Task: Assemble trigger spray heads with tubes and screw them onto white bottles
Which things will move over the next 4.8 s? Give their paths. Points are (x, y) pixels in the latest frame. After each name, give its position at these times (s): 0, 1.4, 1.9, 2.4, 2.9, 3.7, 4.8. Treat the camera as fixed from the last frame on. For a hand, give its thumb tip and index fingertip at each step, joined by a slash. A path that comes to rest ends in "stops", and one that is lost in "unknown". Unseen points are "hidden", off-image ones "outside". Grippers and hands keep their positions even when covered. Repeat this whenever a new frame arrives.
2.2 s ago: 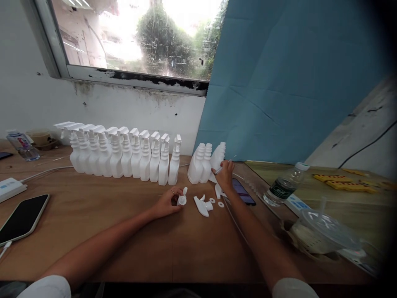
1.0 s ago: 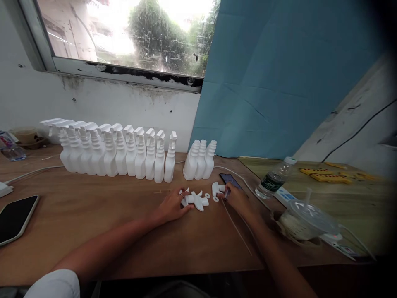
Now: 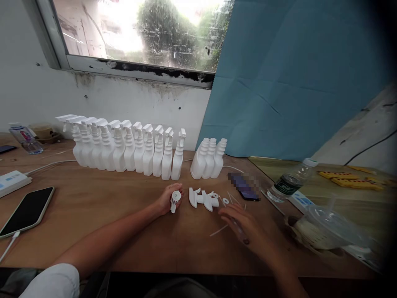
metal pick with dark handle: (240, 231) (195, 223) (204, 214) (198, 224) (239, 199) (238, 201) (236, 197)
white trigger spray head: (176, 199) (180, 202) (176, 206) (177, 202) (180, 192) (185, 198) (183, 198)
left hand: (182, 184)/(179, 191) (186, 185)/(181, 194) (189, 191)/(182, 200) (185, 184)/(183, 194) (183, 192)/(183, 182) (188, 196)/(190, 188) (186, 194)/(188, 190)
right hand: (223, 217)/(216, 216) (188, 209)/(189, 219) (190, 204)/(193, 214) (183, 213)/(177, 205) (229, 188)/(221, 190) (228, 199)/(234, 204) (226, 191)/(227, 192)

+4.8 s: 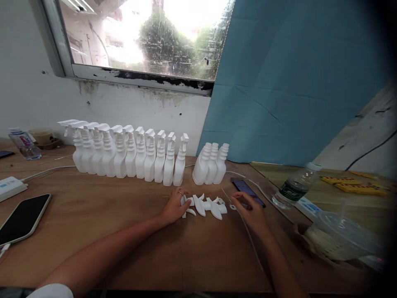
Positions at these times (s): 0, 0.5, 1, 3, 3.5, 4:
metal pick with dark handle: (243, 204) (207, 155) (192, 149) hidden hidden hidden
white plastic bottle: (180, 166) (180, 166) (180, 168) (194, 159) (187, 168) (193, 169)
white trigger spray head: (185, 138) (185, 138) (186, 142) hidden (274, 176) (237, 178)
thin translucent dip tube: hidden hidden hidden hidden (276, 248) (258, 225)
left hand: (191, 201)/(192, 197) (184, 194)/(183, 190) (181, 191)/(180, 186) (183, 177)/(187, 177) (192, 187)/(185, 186) (190, 187)/(185, 184)
right hand: (233, 198)/(233, 198) (197, 154)/(196, 153) (183, 149)/(188, 149) unknown

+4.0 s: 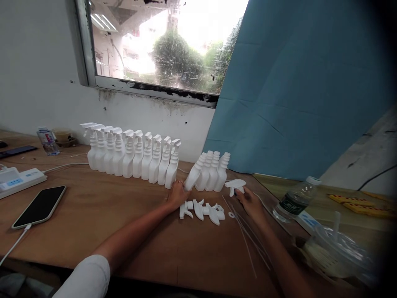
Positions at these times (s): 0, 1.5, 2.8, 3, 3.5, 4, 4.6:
metal pick with dark handle: hidden (259, 214) (204, 220) (199, 224) (209, 222) (201, 220) (233, 216)
white trigger spray head: (235, 185) (186, 211) (179, 206) (177, 205) (180, 214) (175, 205) (169, 196)
left hand: (190, 191)/(186, 188) (188, 204)/(189, 201) (183, 194)/(179, 201) (182, 195)/(177, 202) (187, 202)/(183, 207) unknown
right hand: (236, 190)/(238, 188) (248, 200)/(241, 202) (196, 212)/(192, 216) (191, 214)/(189, 222) (198, 208)/(197, 220) (191, 210)/(185, 214) (214, 202)/(208, 203)

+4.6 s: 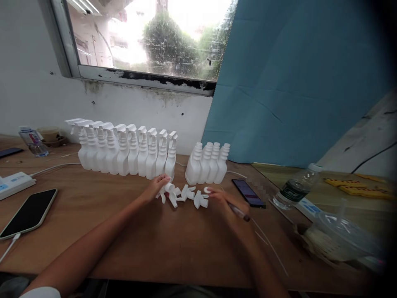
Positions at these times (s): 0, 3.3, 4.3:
metal pick with dark handle: (236, 210) hidden (223, 216)
white plastic bottle: (170, 162) (180, 158) (183, 164)
white trigger spray head: (167, 192) (164, 211) (164, 211)
white trigger spray head: (172, 136) hidden (204, 200)
small white ring gasket: (208, 190) (221, 200) (221, 200)
left hand: (171, 178)/(167, 185) (180, 175)/(174, 174) (192, 184)/(189, 189)

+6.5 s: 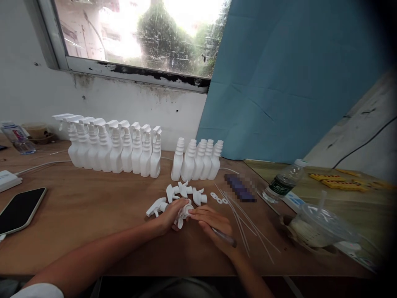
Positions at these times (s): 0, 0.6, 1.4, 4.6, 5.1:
metal pick with dark handle: (220, 234) (223, 224) (226, 216) hidden hidden
white plastic bottle: (155, 158) (155, 158) (155, 158) (200, 229) (180, 185)
white trigger spray head: (184, 214) (189, 204) (161, 184) (158, 192) (158, 192)
small white ring gasket: hidden hidden (205, 223) (216, 202) (216, 202)
left hand: (189, 197)/(188, 208) (192, 209)/(194, 203) (161, 188)/(165, 181) (181, 205)/(171, 215) unknown
right hand: (202, 221)/(192, 217) (209, 208)/(203, 211) (208, 204)/(206, 216) unknown

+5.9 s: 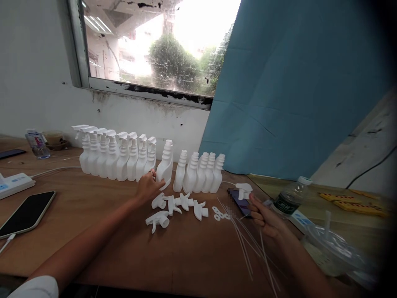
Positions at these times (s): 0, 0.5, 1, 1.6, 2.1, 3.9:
metal pick with dark handle: (257, 204) (246, 197) (238, 199) (208, 230) (220, 238) (249, 240)
white plastic bottle: (164, 168) (171, 168) stops
white trigger spray head: (244, 190) (235, 188) (233, 187) (191, 215) (183, 217) (179, 198)
thin translucent dip tube: (267, 261) (251, 239) (251, 238) hidden hidden hidden
small white ring gasket: hidden hidden hidden hidden (188, 214) (214, 205)
left hand: (163, 180)/(157, 180) (172, 181)/(166, 180) (171, 181)/(167, 181) (194, 220)/(194, 216) (185, 203)/(185, 217) (179, 191)/(179, 199)
right hand: (248, 194)/(254, 202) (237, 191)/(237, 189) (239, 190)/(237, 186) (198, 219)/(195, 213) (209, 224)/(209, 228) (229, 215)/(217, 214)

